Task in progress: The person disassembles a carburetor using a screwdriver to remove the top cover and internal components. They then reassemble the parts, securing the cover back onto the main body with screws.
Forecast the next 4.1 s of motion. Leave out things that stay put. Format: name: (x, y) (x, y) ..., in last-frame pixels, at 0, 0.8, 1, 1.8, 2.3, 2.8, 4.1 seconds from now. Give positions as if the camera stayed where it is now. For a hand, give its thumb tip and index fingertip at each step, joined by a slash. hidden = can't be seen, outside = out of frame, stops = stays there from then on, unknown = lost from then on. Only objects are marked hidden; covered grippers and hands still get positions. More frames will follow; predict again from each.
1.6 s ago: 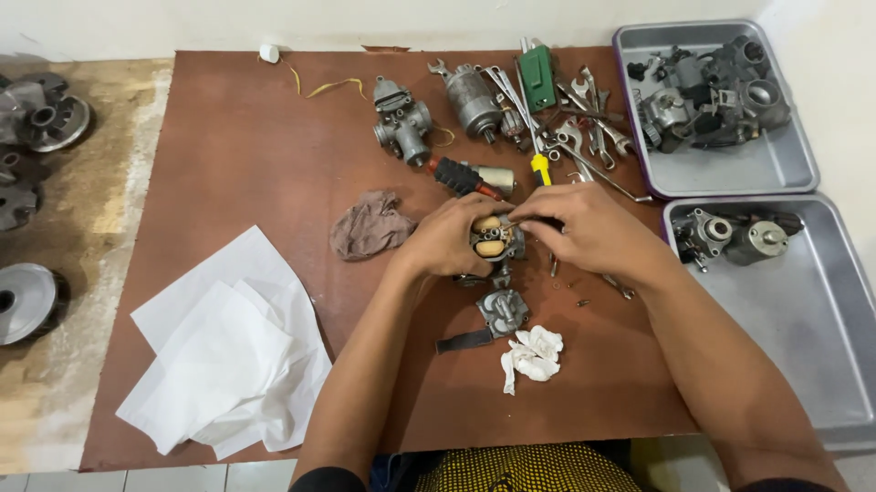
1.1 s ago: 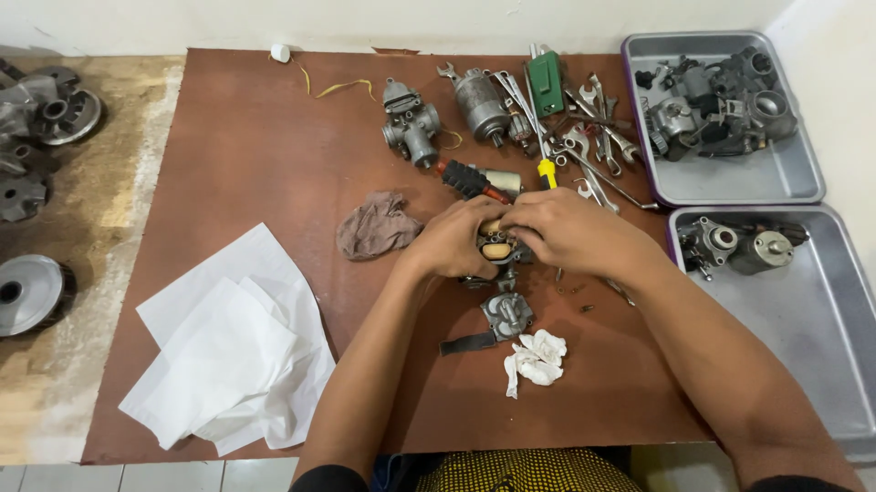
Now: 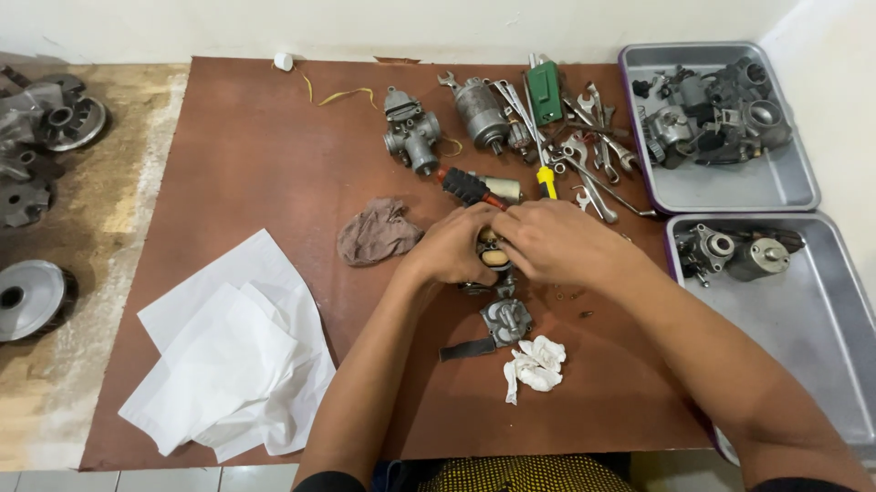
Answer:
small dark wrench: (619, 293) (619, 293) (619, 293) (619, 293) (619, 293) (605, 281) (523, 224)
left hand: (486, 278)/(506, 236) (489, 280)/(508, 229) (487, 277)/(507, 227) (489, 280)/(514, 221) (492, 278)/(515, 220) (492, 279)/(518, 217) (492, 281)/(510, 225)
right hand: (500, 241)/(505, 230) (506, 235)/(506, 227) (506, 236)/(507, 226) (508, 242)/(506, 230) (564, 204)/(563, 205) (601, 286)/(618, 275) (521, 236)/(519, 227)

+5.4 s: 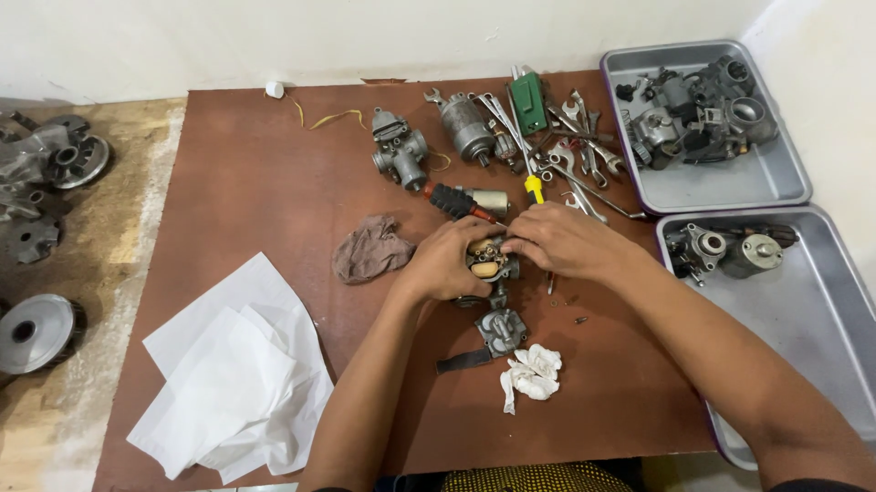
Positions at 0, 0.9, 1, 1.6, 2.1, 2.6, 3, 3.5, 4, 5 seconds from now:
carburetor body with tan floats: (489, 265) (489, 263) (489, 264) (490, 264) (492, 263) (492, 264) (489, 265) (486, 266) (479, 270) (468, 273)
small dark wrench: (500, 246) (503, 245) (502, 246) (502, 248) (514, 238) (565, 295) (570, 296) (581, 291) (579, 294) (591, 294)
left hand: (485, 291)/(499, 229) (490, 290)/(498, 229) (491, 290)/(498, 229) (490, 292)/(498, 230) (493, 292)/(497, 231) (487, 292)/(497, 232) (487, 294)/(501, 230) (482, 301)/(499, 230) (474, 302)/(492, 236) (461, 306)/(480, 237)
right hand: (507, 246)/(527, 244) (507, 243)/(526, 239) (508, 243)/(526, 242) (505, 248)/(531, 249) (525, 230)/(546, 233) (576, 301)/(585, 299) (586, 304)/(590, 299) (591, 298)/(593, 298) (591, 299)/(598, 293) (516, 351)/(513, 314)

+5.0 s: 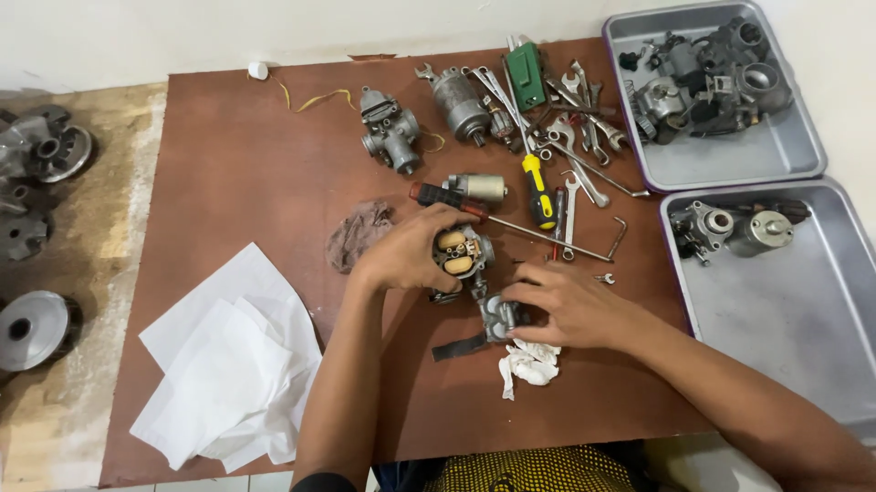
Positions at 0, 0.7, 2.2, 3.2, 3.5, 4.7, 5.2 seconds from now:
carburetor body with tan floats: (460, 258) (457, 270) (456, 271) (458, 274) (457, 275) stops
gray metal carburetor cover: (501, 316) (461, 248) (458, 251) (462, 255) (461, 256) stops
left hand: (452, 293)/(472, 220) (443, 305)/(465, 212) (441, 305)/(463, 211) (461, 233)/(469, 216) (463, 230)/(472, 214) (469, 244)/(470, 218) (471, 243)/(472, 217)
right hand: (510, 337)/(507, 299) (482, 264)/(474, 222) (492, 273)/(482, 232) (550, 262)/(548, 255) (529, 269)/(528, 259) (496, 270)/(489, 267) (495, 267)/(486, 262)

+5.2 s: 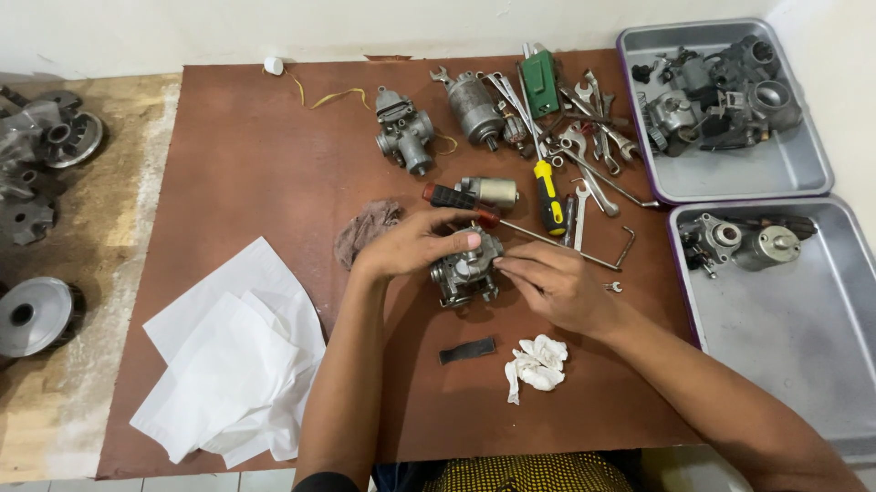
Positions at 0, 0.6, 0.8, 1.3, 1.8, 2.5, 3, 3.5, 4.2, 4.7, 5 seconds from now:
red and black screwdriver: (485, 215) (485, 215) (485, 215) (485, 215) (485, 215) (484, 207) (564, 134) (650, 86) (668, 123) (737, 106) (749, 105)
left hand: (486, 242)/(485, 216) (481, 244)/(482, 218) (479, 242)/(482, 215) (476, 240)/(481, 211) (476, 240)/(481, 210) (478, 243)/(481, 216) (477, 245)/(478, 218) (473, 243)/(475, 216) stops
right hand: (507, 267)/(499, 262) (572, 229)/(567, 218) (607, 225)/(601, 213) (643, 230)/(636, 223) (558, 235)/(559, 220) (506, 222)/(496, 198) (549, 162)/(577, 119) (650, 102)/(646, 83) (678, 140)/(657, 100) (727, 122)/(744, 80) (736, 124)/(748, 89)

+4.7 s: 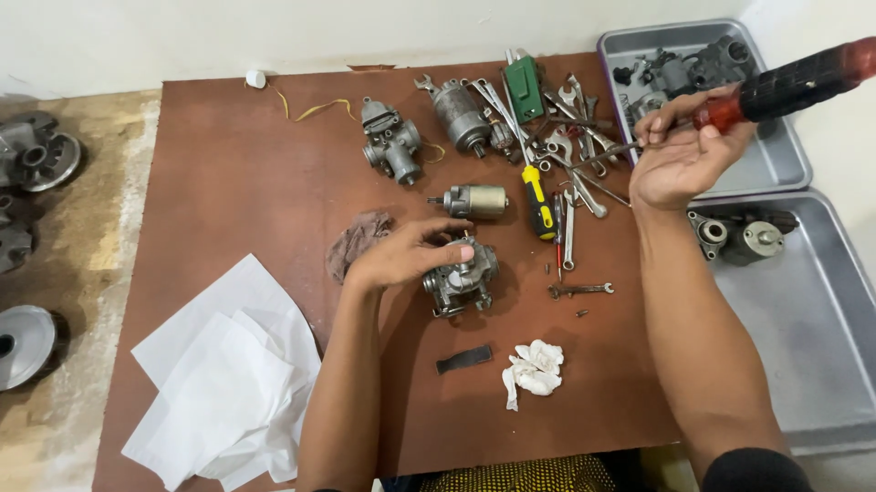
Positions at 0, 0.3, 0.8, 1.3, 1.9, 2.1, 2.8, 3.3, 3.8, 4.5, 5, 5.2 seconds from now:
red and black screwdriver: (720, 111) (731, 110) (748, 78) (700, 109) (638, 116) (621, 122) (606, 131) (592, 141) (537, 171) (518, 187) (507, 208) (509, 206)
right hand: (711, 127)/(725, 86) (720, 128)/(730, 94) (738, 86)/(734, 56) (738, 113)/(689, 76) (652, 135)/(628, 57) (635, 139)/(614, 65) (624, 147)/(592, 72) (605, 157)/(585, 83) (515, 207)/(510, 173) (514, 220)/(479, 215) (511, 229)/(480, 225) (509, 230)/(481, 218)

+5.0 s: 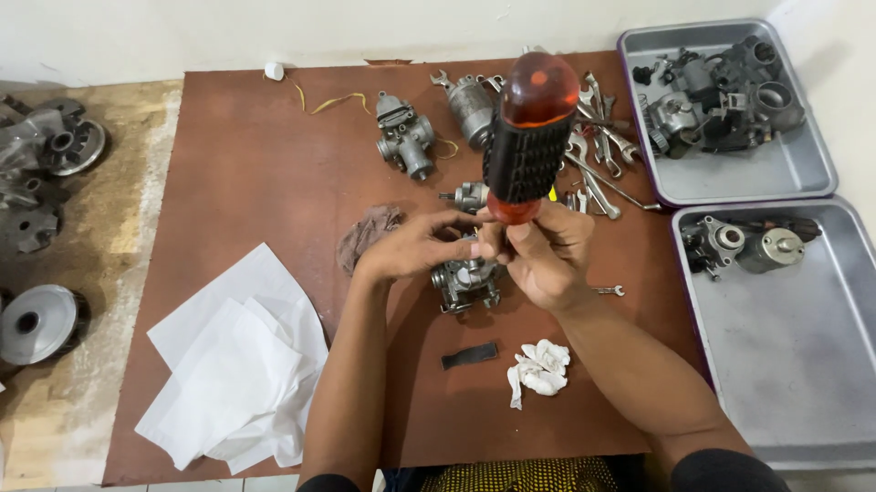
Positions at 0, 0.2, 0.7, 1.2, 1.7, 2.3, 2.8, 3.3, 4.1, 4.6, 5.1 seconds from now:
red and black screwdriver: (515, 202) (517, 200) (531, 177) (525, 185) (533, 183) (532, 194) (516, 202) (503, 218) (521, 197) (522, 172) (512, 187)
left hand: (479, 255)/(482, 226) (481, 257)/(483, 224) (483, 246)/(493, 240) (483, 249)/(484, 246) (481, 249)/(482, 249) (481, 249)/(482, 251) (474, 247)/(477, 246) stops
right hand: (518, 224)/(487, 219) (516, 224)/(488, 212) (525, 212)/(499, 196) (533, 218)/(497, 202) (526, 221)/(492, 206) (515, 231)/(502, 211) (510, 224)/(483, 227) (485, 244)/(487, 229) (571, 226)/(522, 159) (520, 188)/(574, 80) (511, 210)/(583, 78)

